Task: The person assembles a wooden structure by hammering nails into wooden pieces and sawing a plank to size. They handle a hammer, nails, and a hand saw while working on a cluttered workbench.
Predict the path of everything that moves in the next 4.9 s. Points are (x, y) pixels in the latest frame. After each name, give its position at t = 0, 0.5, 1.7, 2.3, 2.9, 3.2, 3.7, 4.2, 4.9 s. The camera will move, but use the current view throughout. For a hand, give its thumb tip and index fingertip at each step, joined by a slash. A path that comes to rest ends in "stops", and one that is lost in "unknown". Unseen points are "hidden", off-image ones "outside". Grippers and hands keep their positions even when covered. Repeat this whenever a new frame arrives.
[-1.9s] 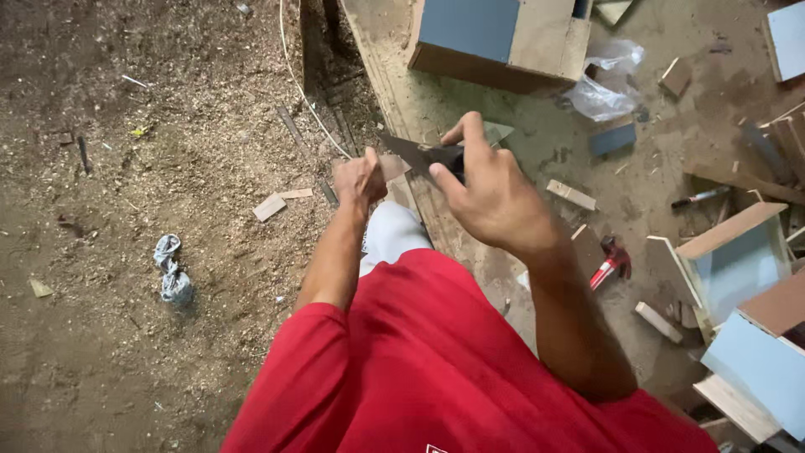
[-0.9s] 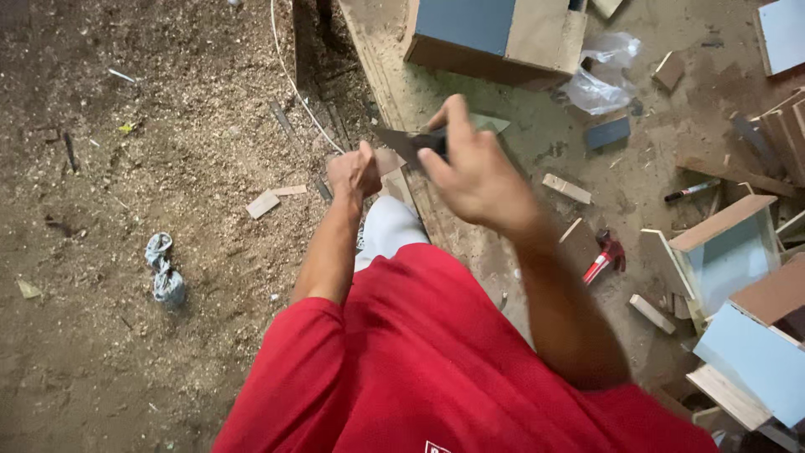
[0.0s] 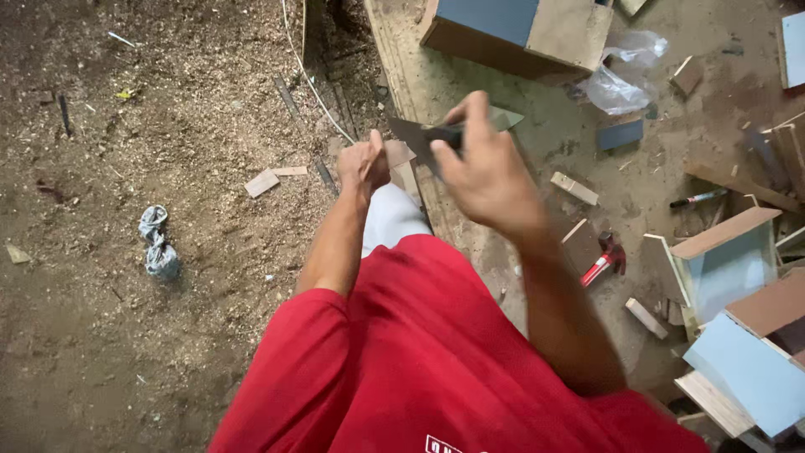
hand saw with black handle: (428, 140) (410, 133) (432, 140) (411, 135) (420, 153) (398, 125) (408, 137) (412, 146) (407, 135)
right hand: (440, 145)/(459, 126) (420, 139)/(438, 117) (448, 146)/(464, 124) (426, 131)/(441, 110) (446, 173)/(462, 149) (406, 126)/(424, 105) (422, 137)/(440, 113) (427, 153)/(446, 129) (417, 142)/(433, 122)

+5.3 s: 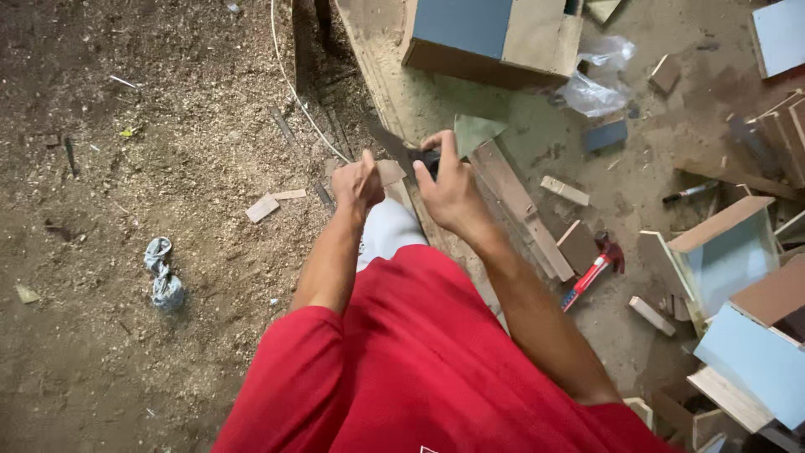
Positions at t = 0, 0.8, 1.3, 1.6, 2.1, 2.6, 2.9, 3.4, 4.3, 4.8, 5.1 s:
hand saw with black handle: (401, 150) (393, 144) (388, 129) (398, 146) (396, 141) (402, 152) (387, 137) (402, 143) (413, 146) (397, 130) (394, 128)
small thin wooden plank: (387, 172) (388, 167) (384, 155) (386, 165) (383, 159) (383, 162) (383, 158) (387, 159) (387, 160) (385, 153) (382, 155)
left hand: (370, 170)/(365, 160) (370, 167)/(363, 155) (370, 171)/(360, 156) (369, 158)/(361, 161) (365, 161)/(358, 158) (365, 166)/(357, 157) (366, 160)/(359, 155) (366, 144)/(362, 154) (365, 165)/(358, 151) stops
right hand: (416, 154)/(430, 134) (404, 144)/(420, 123) (404, 138)/(426, 103) (409, 149)/(429, 118) (409, 139)/(427, 118) (416, 160)/(431, 136) (393, 142)/(410, 116) (409, 138)/(429, 112) (418, 132)/(436, 109) (406, 125)/(422, 103) (406, 112)/(424, 93)

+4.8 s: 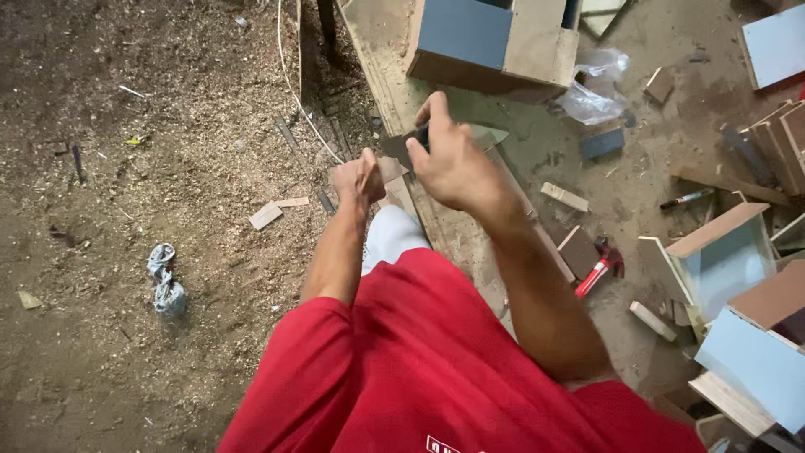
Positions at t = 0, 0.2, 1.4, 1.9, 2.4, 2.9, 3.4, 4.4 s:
hand saw with black handle: (405, 146) (402, 145) (399, 165) (405, 155) (407, 167) (398, 164) (420, 186) (395, 160)
left hand: (371, 180)/(363, 165) (371, 182)/(363, 167) (369, 179)/(361, 173) (400, 198)/(379, 169) (398, 184)/(388, 191) (395, 177)/(387, 182) (394, 172)/(381, 190) (384, 169)/(370, 169)
right hand: (414, 141)/(429, 120) (413, 129)/(431, 111) (396, 169)/(412, 145) (425, 179)/(439, 160) (428, 184)/(439, 167) (418, 173)/(431, 156) (437, 180)/(447, 161) (414, 167)/(427, 149)

